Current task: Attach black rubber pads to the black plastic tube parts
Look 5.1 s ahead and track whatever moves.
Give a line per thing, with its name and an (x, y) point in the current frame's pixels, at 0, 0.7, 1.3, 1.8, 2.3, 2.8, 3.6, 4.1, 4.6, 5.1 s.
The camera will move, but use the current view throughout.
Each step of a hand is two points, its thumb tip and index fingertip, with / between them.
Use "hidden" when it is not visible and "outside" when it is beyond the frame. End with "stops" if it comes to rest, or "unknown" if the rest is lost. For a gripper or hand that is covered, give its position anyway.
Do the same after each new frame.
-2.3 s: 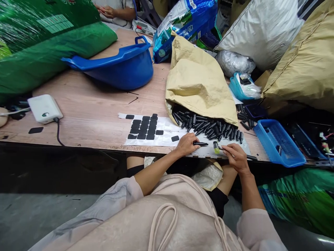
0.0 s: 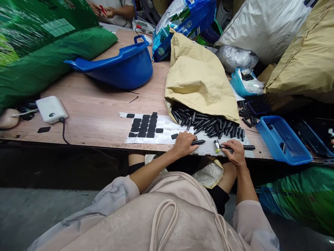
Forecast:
small mallet with yellow-green tip: (230, 147) (219, 146) (219, 146) (229, 150) (228, 149) (228, 149) (229, 149) (228, 149) (228, 149) (217, 146)
black plastic tube part: (198, 142) (199, 142) (199, 142) (199, 142) (199, 146) (186, 162) hidden hidden hidden hidden
black plastic tube part: hidden hidden hidden hidden hidden hidden (175, 117) (188, 128) (199, 142) (199, 142)
left hand: (197, 146)/(195, 142) (200, 145)/(199, 142) (200, 144)/(199, 142) (199, 145)/(198, 142) (201, 149)/(199, 146) (185, 166)/(185, 162) (177, 118)/(173, 120) (189, 132)/(186, 131) (199, 145)/(198, 141) (199, 145)/(198, 142)
right hand: (222, 147)/(221, 144) (212, 145)/(208, 138) (212, 146)/(208, 138) (220, 147)/(218, 145) (219, 147)/(218, 145) (219, 147)/(218, 145) (219, 147)/(219, 145) (219, 147)/(219, 143) (222, 147)/(222, 146) (211, 144)/(207, 138)

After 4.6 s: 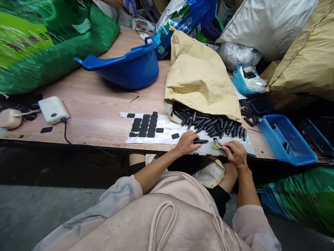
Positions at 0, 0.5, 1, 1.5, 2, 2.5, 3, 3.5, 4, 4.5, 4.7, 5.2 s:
small mallet with yellow-green tip: (230, 149) (218, 146) (219, 147) (230, 148) (230, 148) (230, 149) (230, 148) (230, 148) (230, 148) (220, 147) stops
black plastic tube part: (200, 142) (200, 141) (199, 141) (201, 142) (199, 168) hidden hidden hidden hidden hidden hidden hidden
black plastic tube part: hidden hidden hidden hidden hidden hidden (194, 117) (200, 136) (203, 141) stops
left hand: (200, 144)/(199, 141) (200, 145)/(199, 142) (200, 144)/(199, 142) (199, 144)/(198, 142) (197, 170)/(196, 167) (187, 138)/(188, 140) (195, 120)/(193, 120) (198, 139)/(198, 137) (199, 144)/(200, 140) stops
right hand: (224, 146)/(223, 146) (212, 144)/(208, 138) (213, 146)/(210, 141) (223, 146)/(222, 146) (223, 146)/(222, 145) (223, 146)/(222, 145) (223, 146)/(222, 145) (223, 146)/(223, 145) (225, 145)/(222, 144) (214, 144)/(211, 140) stops

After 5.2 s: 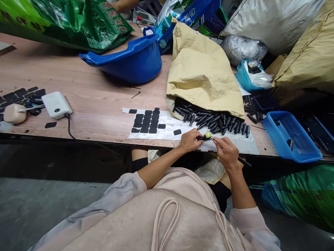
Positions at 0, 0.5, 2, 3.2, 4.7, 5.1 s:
small mallet with yellow-green tip: (222, 145) (225, 145) (223, 144) (228, 142) (233, 142) (233, 142)
black plastic tube part: (202, 139) (203, 138) (203, 137) (203, 150) hidden hidden
black plastic tube part: (248, 131) (248, 131) (248, 131) (248, 131) (215, 143) (209, 144)
left hand: (202, 141)/(203, 137) (201, 141)/(202, 137) (203, 140)/(202, 136) (202, 153)/(202, 150) (210, 144)/(210, 136) (208, 147)/(205, 141)
right hand: (215, 141)/(212, 137) (219, 141)/(216, 138) (217, 139)/(215, 135) (221, 141)/(220, 140) (216, 147)/(215, 147) (211, 147)/(210, 146)

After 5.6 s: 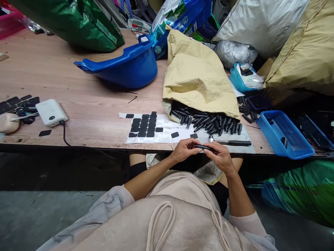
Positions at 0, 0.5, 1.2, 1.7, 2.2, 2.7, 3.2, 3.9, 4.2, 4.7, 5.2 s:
small mallet with yellow-green tip: (229, 142) (229, 142) (229, 142) (229, 142) (229, 143) (229, 149) (214, 152) (216, 153) (231, 155) (230, 153) (229, 152)
black plastic tube part: (204, 147) (204, 149) (205, 153) (205, 154) (199, 140) (201, 138) (201, 139) (201, 139) (202, 139) (201, 166) hidden
left hand: (203, 151)/(201, 146) (202, 152)/(200, 148) (203, 155)/(201, 152) (203, 157)/(201, 153) (199, 144)/(199, 140) (199, 141)/(199, 137) (200, 142)/(201, 139) (200, 142)/(201, 139) (200, 142)/(200, 139) (199, 169)/(202, 166) (194, 168)/(195, 167)
right hand: (204, 150)/(202, 146) (204, 152)/(202, 147) (205, 155)/(204, 153) (204, 157)/(204, 155) (232, 143)/(230, 135) (233, 153)/(231, 149) (214, 159)/(213, 147) (217, 159)/(217, 149) (231, 160)/(233, 151) (229, 159)/(232, 151) (228, 158)/(231, 150)

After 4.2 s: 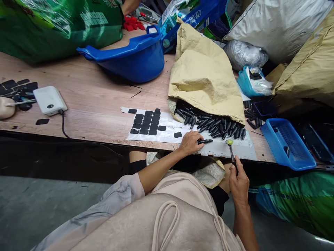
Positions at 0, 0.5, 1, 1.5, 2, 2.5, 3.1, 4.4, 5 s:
small mallet with yellow-green tip: (233, 160) (231, 158) (231, 157) (231, 156) (232, 156) (229, 156) (215, 158) (231, 156) (231, 156)
black plastic tube part: (205, 142) (202, 169) hidden hidden hidden hidden hidden hidden hidden
black plastic tube part: hidden hidden hidden (185, 121) (200, 136) (206, 142) (205, 141) (207, 156) hidden
left hand: (202, 143)/(202, 141) (199, 171)/(202, 169) (194, 170)/(195, 169) (187, 123)/(184, 123) (199, 138)/(199, 135) (203, 144)/(204, 141) (202, 144)/(203, 141) (205, 159)/(206, 156) (181, 168)/(182, 164)
right hand: (232, 165)/(235, 155) (229, 163)/(233, 155) (229, 163)/(232, 154) (228, 162)/(232, 154) (228, 162)/(231, 154) (227, 164)/(230, 156) (215, 166)/(215, 154) (228, 163)/(232, 155) (228, 163)/(233, 155)

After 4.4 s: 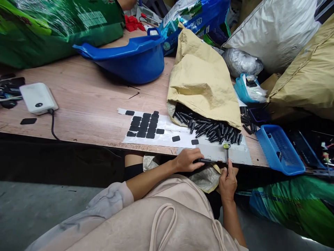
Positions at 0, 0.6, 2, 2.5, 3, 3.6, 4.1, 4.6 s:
small mallet with yellow-green tip: (228, 160) (228, 160) (227, 161) (218, 162) (224, 162) (230, 163) (227, 160) (227, 160)
black plastic tube part: hidden hidden (205, 146) (203, 146) (203, 145) (204, 145) (192, 170) hidden
left hand: (203, 164)/(203, 160) (177, 172)/(179, 168) (203, 148)/(204, 144) (201, 148)/(201, 145) (201, 148)/(202, 145) (202, 148)/(201, 144) (190, 173)/(190, 171) (187, 137)/(190, 135)
right hand: (225, 167)/(228, 159) (225, 168)/(229, 159) (224, 168)/(228, 159) (218, 172)/(221, 160) unknown

